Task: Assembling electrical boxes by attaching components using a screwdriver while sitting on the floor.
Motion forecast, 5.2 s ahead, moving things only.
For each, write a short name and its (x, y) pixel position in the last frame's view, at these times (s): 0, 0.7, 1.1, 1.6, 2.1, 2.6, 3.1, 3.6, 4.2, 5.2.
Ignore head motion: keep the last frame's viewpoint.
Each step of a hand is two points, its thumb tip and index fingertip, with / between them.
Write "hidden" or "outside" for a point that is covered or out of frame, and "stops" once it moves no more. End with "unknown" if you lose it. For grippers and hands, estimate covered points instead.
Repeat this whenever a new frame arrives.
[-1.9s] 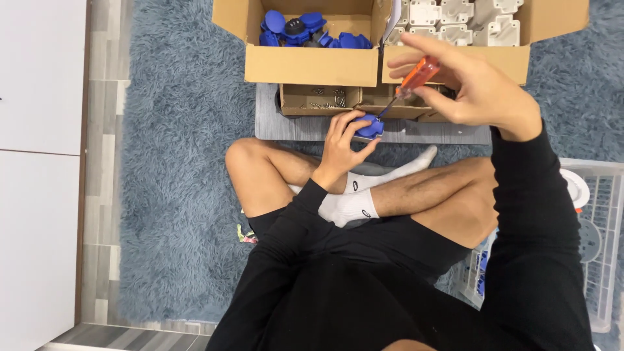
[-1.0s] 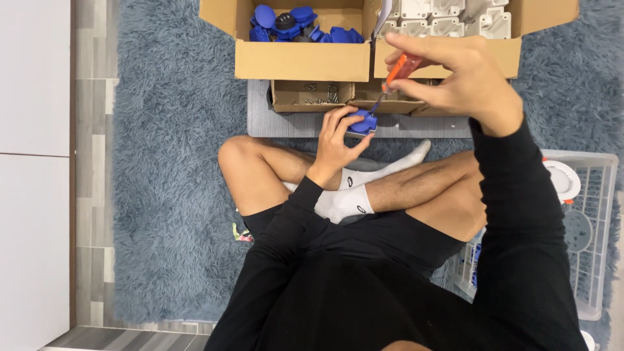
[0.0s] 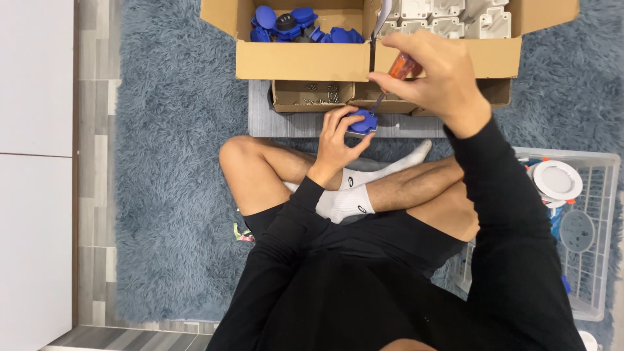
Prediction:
orange-handled screwdriver: (397, 74) (398, 77) (394, 83) (391, 82) (393, 88) (406, 86) (367, 88) (370, 91) (419, 97) (432, 107)
left hand: (370, 133)/(362, 117) (370, 134)/(362, 117) (370, 134)/(361, 118) (370, 134)/(362, 117) (373, 136)/(365, 120) (376, 135)/(367, 119) (375, 133)/(367, 116) (363, 123)/(353, 106) (331, 100)/(332, 90) (331, 107)/(327, 103)
right hand: (372, 71)/(386, 38) (376, 72)/(385, 40) (409, 93)/(383, 35) (366, 80)/(380, 43) (386, 92)/(396, 54) (408, 85)/(443, 66) (363, 94)/(371, 74) (365, 94)/(382, 75) (438, 93)/(469, 81) (466, 106)/(491, 95)

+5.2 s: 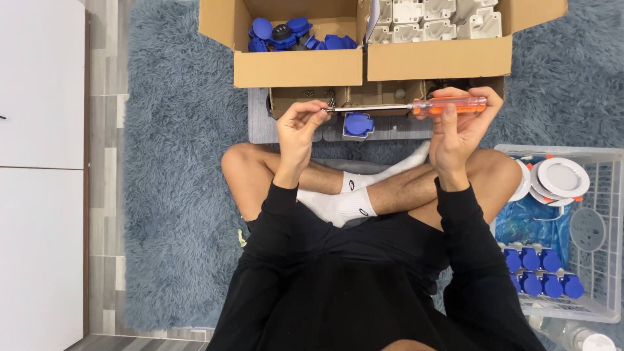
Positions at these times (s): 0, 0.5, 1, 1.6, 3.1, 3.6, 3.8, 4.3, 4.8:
orange-handled screwdriver: (421, 106) (422, 112) (432, 117) (427, 129) (441, 142) (432, 101) (418, 96) (399, 100) (395, 103)
small metal screw: (326, 109) (330, 118) (333, 119) (338, 126) (355, 140) (374, 124) (367, 125) (363, 130) (364, 130)
left hand: (323, 111)/(319, 107) (332, 122)/(328, 114) (328, 121)/(329, 116) (337, 130)/(338, 126) (351, 144)/(352, 139) (363, 137)/(358, 114) stops
right hand: (454, 103)/(478, 92) (446, 111)/(475, 99) (450, 121)/(482, 109) (441, 142)/(477, 124) (449, 150)/(491, 131) (435, 97)/(472, 74) (416, 98)/(446, 70) (394, 104)/(406, 67) (405, 113)/(392, 69)

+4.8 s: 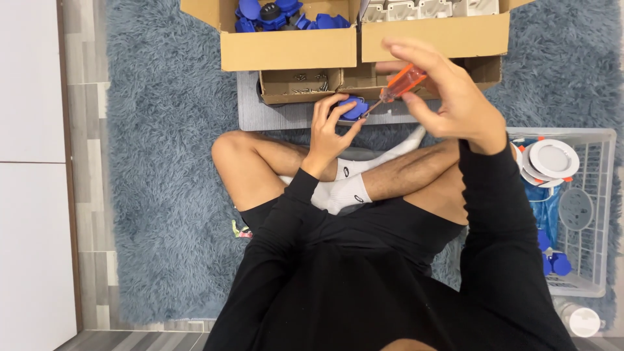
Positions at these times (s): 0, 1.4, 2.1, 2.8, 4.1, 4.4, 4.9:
orange-handled screwdriver: (396, 88) (392, 87) (391, 88) (385, 89) (382, 102) (383, 94) (404, 92)
right hand: (406, 99)/(393, 51) (365, 87)/(385, 46) (364, 85)/(383, 50) (365, 91)/(372, 58) (389, 115)/(369, 67) (372, 99)/(380, 57) (402, 82)/(427, 50)

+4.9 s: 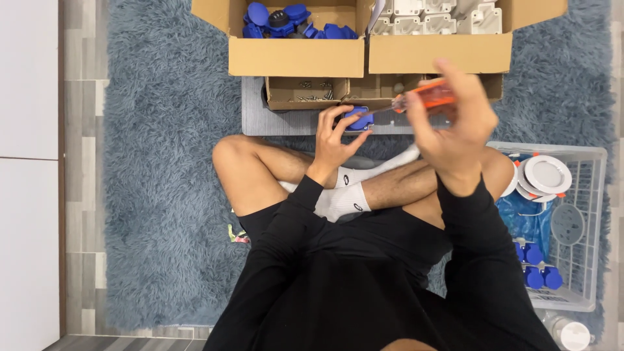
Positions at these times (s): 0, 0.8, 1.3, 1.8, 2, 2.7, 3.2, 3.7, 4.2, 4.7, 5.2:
orange-handled screwdriver: (411, 100) (367, 90) (388, 90) (403, 94) (410, 93) (427, 102) (395, 122) (340, 124) (313, 102) (323, 94) (325, 96)
small metal screw: hidden hidden hidden (315, 91) (319, 92) (328, 110) hidden hidden hidden hidden hidden
left hand: (367, 129)/(359, 113) (365, 127)/(358, 111) (324, 99)/(315, 83) (314, 94)/(316, 88) (316, 94)/(317, 90) (326, 112)/(327, 109) (365, 153)/(365, 124) (350, 134)/(338, 99) (327, 110)/(289, 77) (334, 105)/(311, 74) (338, 104)/(312, 79)
right hand: (410, 91)/(437, 61) (368, 94)/(380, 75) (403, 91)/(425, 71) (426, 95)/(450, 78) (434, 94)/(461, 76) (452, 101)/(481, 81) (400, 123)/(421, 88) (368, 129)/(376, 100) (351, 128)/(359, 111) stops

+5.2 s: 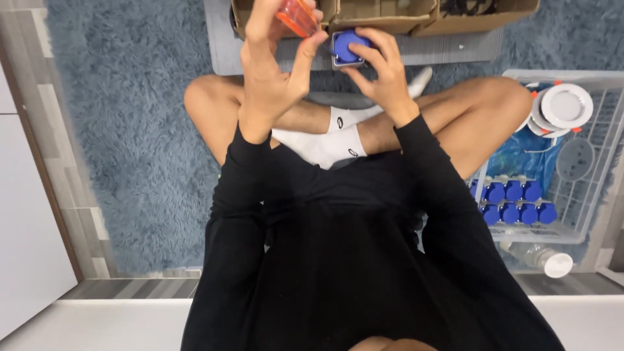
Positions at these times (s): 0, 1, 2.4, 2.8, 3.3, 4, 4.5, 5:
orange-handled screwdriver: (304, 23) (329, 31) (334, 36) (339, 33) (339, 36) (335, 39) (340, 41) (341, 35)
left hand: (324, 35)/outside (352, 45)/(342, 10) (340, 35)/outside (347, 41)/outside (340, 41)/outside (335, 39)/outside (357, 64)/outside (345, 42)/(366, 0)

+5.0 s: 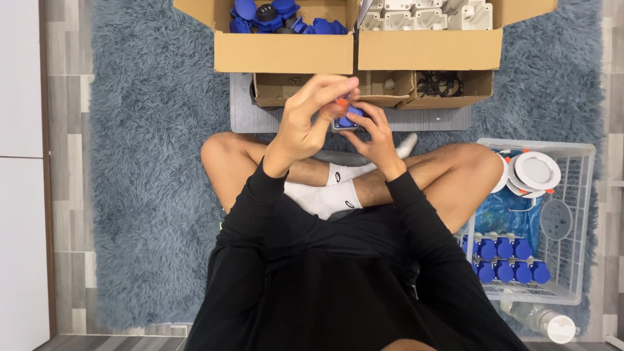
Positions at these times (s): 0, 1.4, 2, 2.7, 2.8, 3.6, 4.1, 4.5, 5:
orange-handled screwdriver: (341, 103) (341, 103) (289, 82) (270, 86) (264, 89) (227, 94) (218, 95) (220, 106) (229, 122)
small metal screw: hidden hidden hidden hidden hidden (312, 77) (302, 72) (318, 84) (335, 94)
left hand: (345, 108)/(359, 82) (345, 109)/(357, 79) (304, 93)/(268, 59) (278, 86)/(247, 68) (271, 87)/(234, 71) (237, 92)/(165, 95) (229, 94)/(163, 99) (225, 105)/(151, 109) (231, 121)/(154, 129)
right hand: (340, 129)/(347, 113) (341, 129)/(348, 112) (342, 132)/(347, 113) (341, 127)/(347, 112) (341, 128)/(347, 112) (313, 91)/(316, 70) (307, 77)/(302, 68) (323, 92)/(323, 79) (348, 99)/(349, 87)

